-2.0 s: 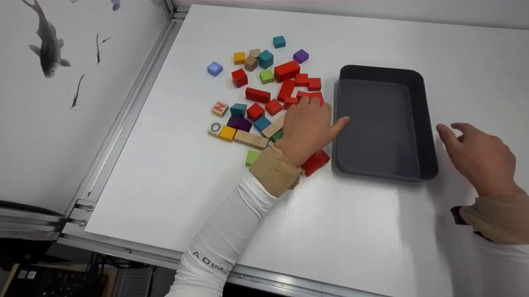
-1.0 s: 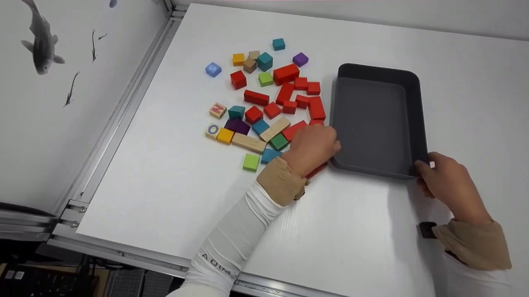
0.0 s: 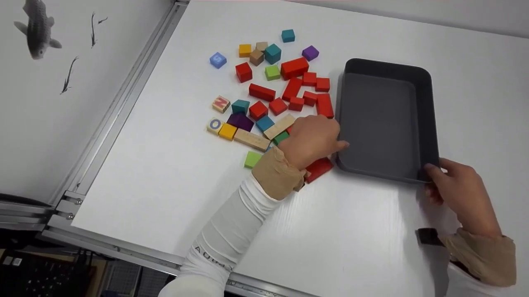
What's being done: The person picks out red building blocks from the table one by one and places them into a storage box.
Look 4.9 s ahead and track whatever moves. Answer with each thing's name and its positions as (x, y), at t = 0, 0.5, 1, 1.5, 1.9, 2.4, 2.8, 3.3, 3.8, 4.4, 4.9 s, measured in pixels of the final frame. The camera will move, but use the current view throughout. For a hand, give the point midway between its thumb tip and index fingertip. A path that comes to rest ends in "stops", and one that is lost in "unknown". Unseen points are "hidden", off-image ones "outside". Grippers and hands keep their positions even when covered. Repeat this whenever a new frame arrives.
flat red rectangular block: (318, 169) (318, 169) (321, 177) (326, 170) (330, 165) (353, 140) (385, 122) (421, 106) (419, 101) (408, 101) (399, 102)
left hand: (338, 150) (334, 158) (327, 171) (327, 170) (326, 169) (354, 145) (385, 122) (417, 103) (413, 101) (409, 102) (395, 104)

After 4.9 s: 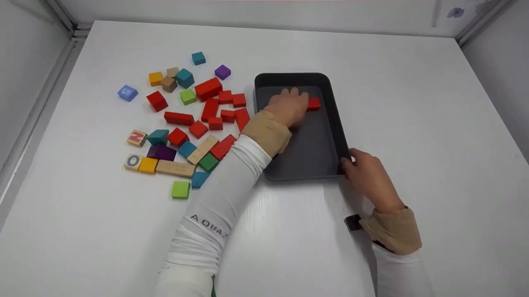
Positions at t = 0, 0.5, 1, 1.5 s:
left hand: (305, 108) (306, 123) (284, 111) (240, 83)

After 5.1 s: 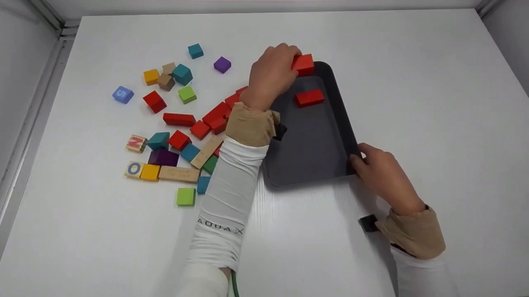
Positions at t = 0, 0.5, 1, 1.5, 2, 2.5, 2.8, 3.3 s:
thick red rectangular block: (303, 65) (306, 78) (308, 80) (307, 82) (300, 89) stops
left hand: (300, 66) (302, 79) (303, 83) (305, 84) (315, 81) (321, 84) (307, 87) (248, 80)

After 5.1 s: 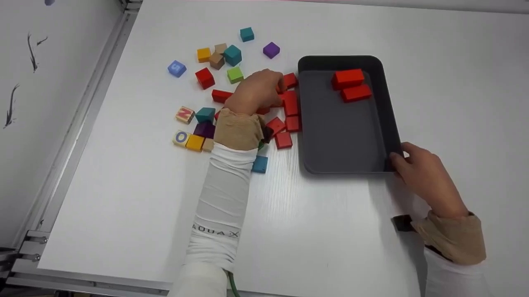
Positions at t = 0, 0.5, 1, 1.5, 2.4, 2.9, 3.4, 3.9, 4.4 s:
small red square block: (279, 100) (280, 97) (293, 76) (320, 60) (330, 73) (331, 77) (328, 76) stops
left hand: (285, 98) (284, 96) (297, 73) (323, 59) (331, 71) (330, 78) (340, 64) (328, 47) (307, 50)

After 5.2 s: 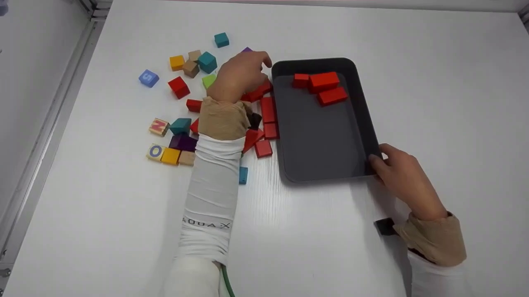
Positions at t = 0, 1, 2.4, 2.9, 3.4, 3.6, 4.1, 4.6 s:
small red square block: (265, 86) (269, 87) (293, 81) (292, 82) (291, 80) (287, 81) (287, 87) hidden
left hand: (273, 75) (272, 86) (298, 83) (296, 84) (294, 79) (291, 80) (292, 89) (293, 84)

